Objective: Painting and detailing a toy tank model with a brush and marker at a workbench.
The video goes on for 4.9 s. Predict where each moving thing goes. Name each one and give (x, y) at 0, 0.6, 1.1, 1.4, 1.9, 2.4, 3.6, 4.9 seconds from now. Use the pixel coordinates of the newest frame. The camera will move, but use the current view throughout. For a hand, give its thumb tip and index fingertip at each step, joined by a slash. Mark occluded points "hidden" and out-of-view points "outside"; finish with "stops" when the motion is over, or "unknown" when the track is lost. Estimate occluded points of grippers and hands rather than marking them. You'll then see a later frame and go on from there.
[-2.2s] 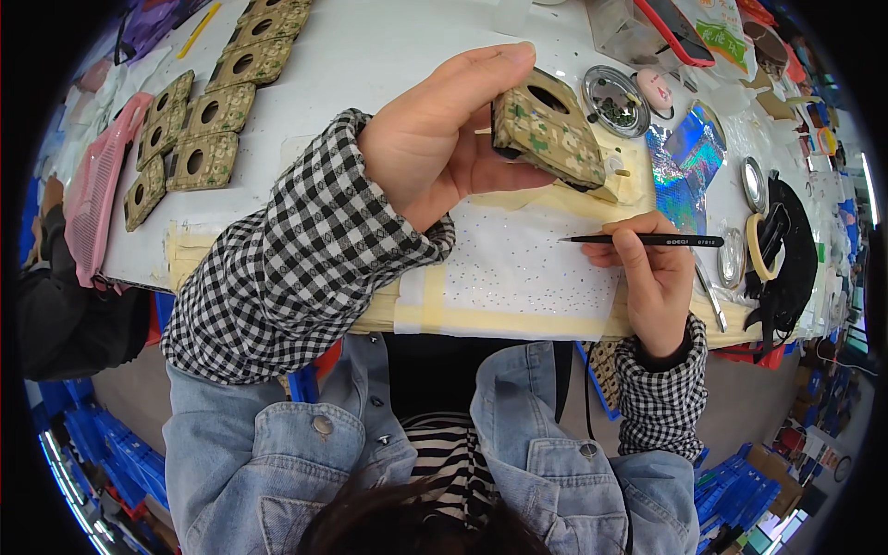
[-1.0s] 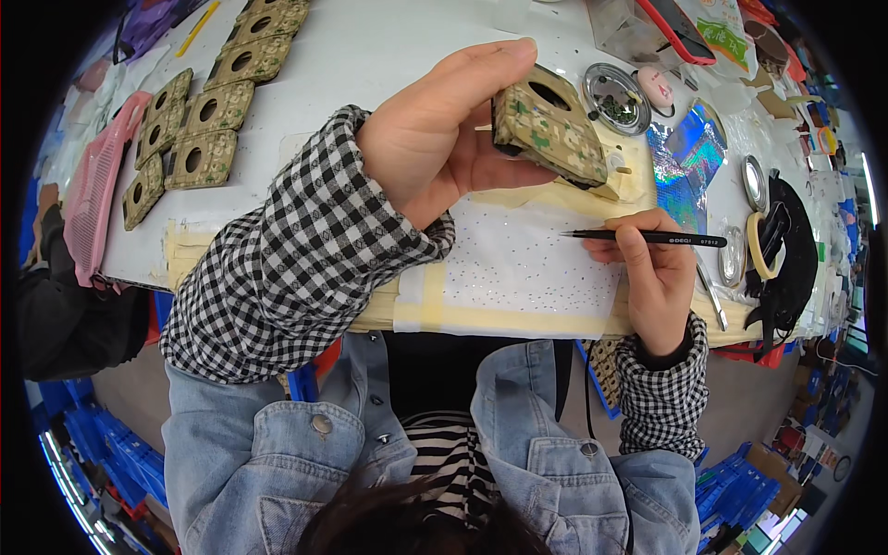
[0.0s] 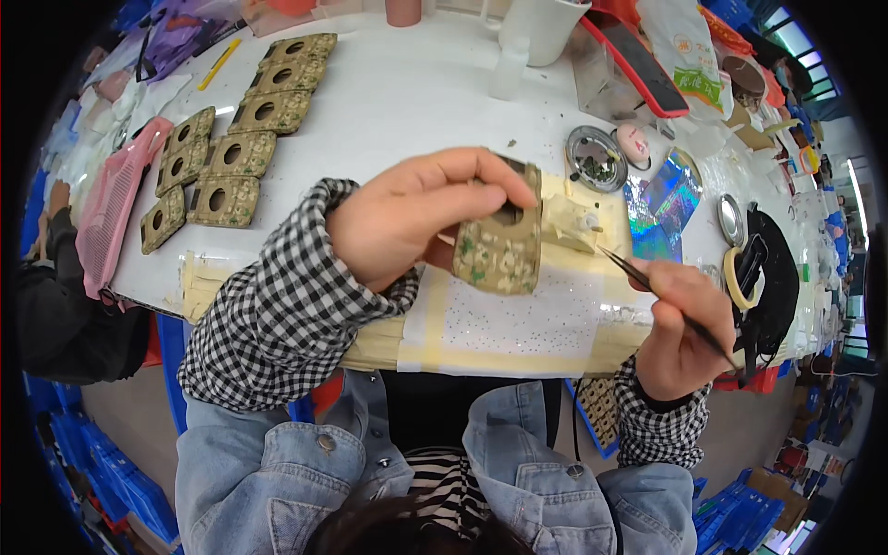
camouflage toy tank hull: (499, 233) (517, 253) (517, 252) (510, 249) (510, 255) (511, 262) (513, 255) (516, 238)
black tweezers: (670, 308) (602, 319) (596, 320) (588, 319) (643, 251) (646, 244) (653, 258) (638, 294)
left hand: (504, 191)/(528, 206) (528, 221)/(541, 234) (527, 226)/(535, 236) (526, 230)/(530, 235) (525, 246)/(530, 251) (525, 257)/(530, 260) (526, 223)/(540, 234) (512, 239)/(539, 208)
right hand: (633, 306)/(654, 274) (555, 301)/(583, 271) (549, 301)/(575, 273) (542, 301)/(568, 272) (639, 253)/(625, 229) (635, 232)/(617, 229) (646, 255)/(625, 241) (584, 295)/(590, 264)

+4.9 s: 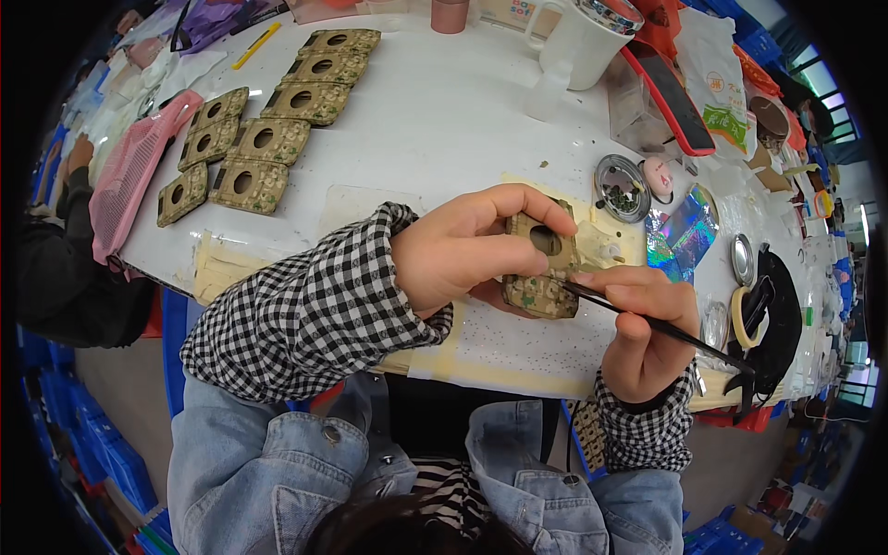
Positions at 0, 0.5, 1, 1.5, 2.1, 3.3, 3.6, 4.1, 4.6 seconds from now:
camouflage toy tank hull: (542, 259) (540, 260) (540, 262) (541, 262) (543, 263) (542, 262) (541, 255) (555, 196) (557, 208)
left hand: (540, 261)/(566, 232) (541, 272)/(563, 233) (536, 274)/(558, 240) (544, 266)/(566, 238) (548, 247)/(568, 233) (546, 241)/(565, 232) (540, 217)/(565, 213) (526, 151)/(554, 134) (525, 152)/(543, 149)
right hand: (605, 322)/(614, 292) (598, 324)/(609, 293) (600, 326)/(614, 294) (633, 313)/(628, 285) (622, 317)/(618, 288) (613, 314)/(613, 286) (669, 334)/(655, 276) (618, 329)/(622, 278) (638, 350)/(633, 277)

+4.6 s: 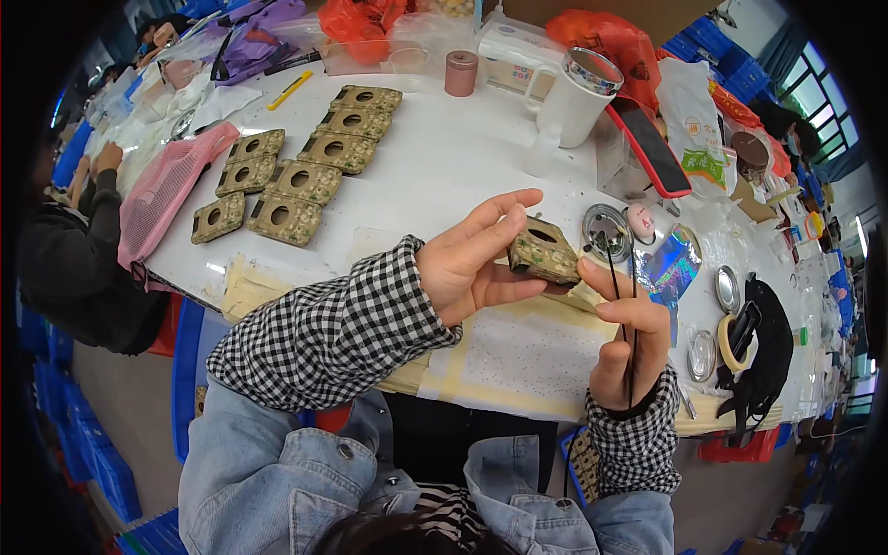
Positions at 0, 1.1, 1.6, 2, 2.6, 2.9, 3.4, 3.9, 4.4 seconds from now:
camouflage toy tank hull: (544, 251) (548, 276) stops
black tweezers: (626, 326) (650, 334) (645, 332) (644, 333) (644, 334) (644, 333) (647, 331) (678, 321) (628, 318)
left hand: (516, 205)/(534, 202) (523, 227)/(545, 225) stops
right hand: (609, 357)/(604, 302) (603, 319)/(591, 289) (599, 319)/(589, 289) (601, 320)/(590, 290) (599, 322)/(589, 291) (597, 321)/(588, 290) (603, 323)/(590, 289) (654, 306)/(652, 276) (609, 292)/(619, 276)

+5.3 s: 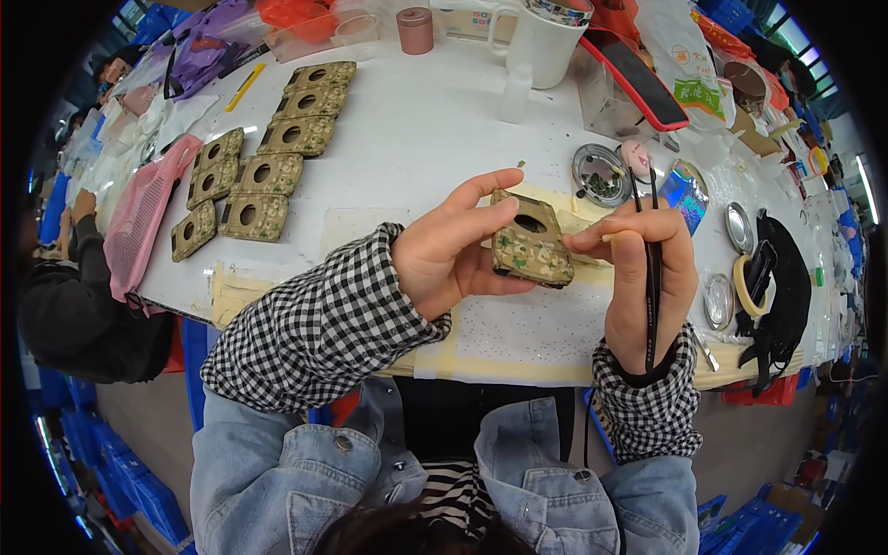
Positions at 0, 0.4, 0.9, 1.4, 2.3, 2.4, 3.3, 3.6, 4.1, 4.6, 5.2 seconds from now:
camouflage toy tank hull: (530, 240) (531, 241) (532, 241) (522, 224) (506, 227) (506, 227) (505, 229) (505, 229) (515, 225) (522, 226) (522, 227)
black tweezers: (651, 269) (651, 267) (656, 264) (649, 262) (663, 340) (661, 336) (655, 335) (657, 337) (684, 315) (660, 294) (649, 293)
small thin yellowish applicator stick: (590, 241) (592, 240) (598, 237) (608, 217) (569, 203) stops
left hand: (504, 194)/(519, 181) (505, 194)/(520, 181) (506, 194)/(520, 181) (497, 191)/(508, 161) (486, 192)/(500, 160) (485, 194)/(500, 163) (484, 196)/(501, 165) (485, 196)/(500, 165) (483, 176)/(503, 166) (491, 176)/(510, 171) (493, 175)/(511, 171)
right hand: (616, 231)/(610, 226) (614, 231)/(608, 226) (628, 223)/(614, 221) (622, 223)/(632, 217) (638, 326)/(634, 324) (636, 323)/(633, 321) (630, 323)/(628, 320) (632, 322)/(630, 319) (643, 298)/(652, 283) (591, 276)/(609, 256) (580, 275)/(596, 250)

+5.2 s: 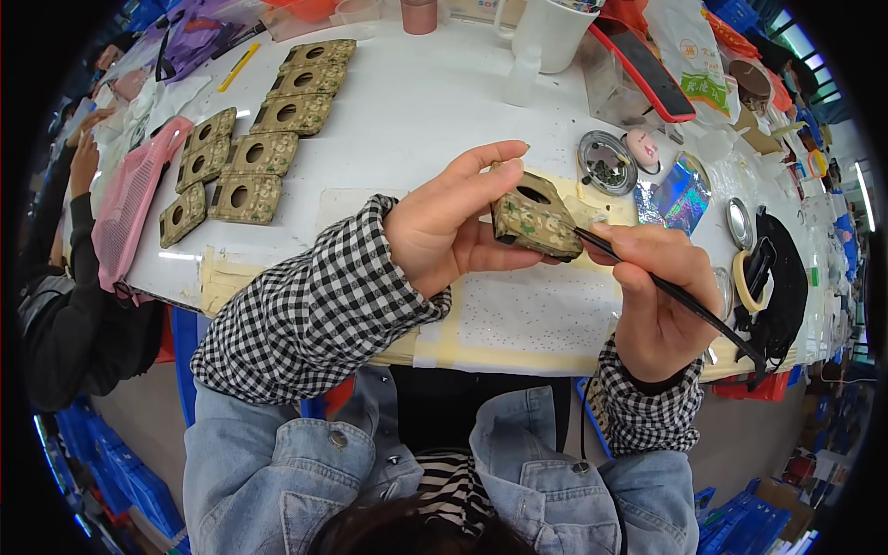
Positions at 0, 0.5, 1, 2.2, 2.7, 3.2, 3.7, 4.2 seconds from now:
camouflage toy tank hull: (534, 214) (534, 214) (533, 213) (532, 214) (532, 214) (532, 214) (527, 212) (506, 204)
black tweezers: (669, 289) (663, 290) (660, 290) (667, 291) (670, 288) (699, 283) (723, 280) (631, 254)
small thin yellowish applicator stick: (580, 191) (580, 191) (580, 191) (580, 191) (580, 191) (580, 191) (580, 191) (592, 215)

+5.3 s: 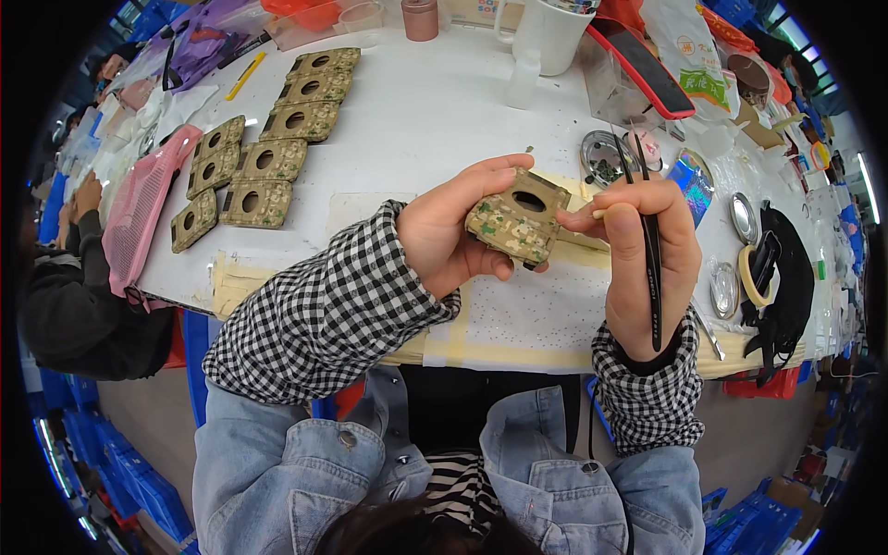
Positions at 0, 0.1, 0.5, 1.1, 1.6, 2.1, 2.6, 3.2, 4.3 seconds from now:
camouflage toy tank hull: (518, 218) (516, 218) (518, 218) (509, 197) (509, 186) (501, 169) (511, 167) stops
black tweezers: (649, 239) (648, 238) (655, 238) (650, 247) (598, 302) (568, 261) stops
small thin yellowish applicator stick: (588, 215) (587, 215) (596, 214) (608, 198) (613, 225) stops
left hand: (503, 165)/(535, 169) (502, 166)/(535, 169) (502, 166)/(535, 169) (484, 150)/(515, 149) (480, 139)/(512, 138) (467, 125)/(503, 126) (471, 124)/(502, 136) (471, 123)/(504, 137) (471, 124)/(500, 130)
right hand: (614, 206)/(602, 200) (612, 207)/(600, 202) (626, 203)/(611, 198) (630, 219)/(638, 201) (555, 309)/(555, 280) (527, 264)/(522, 246) (524, 263)/(521, 247) stops

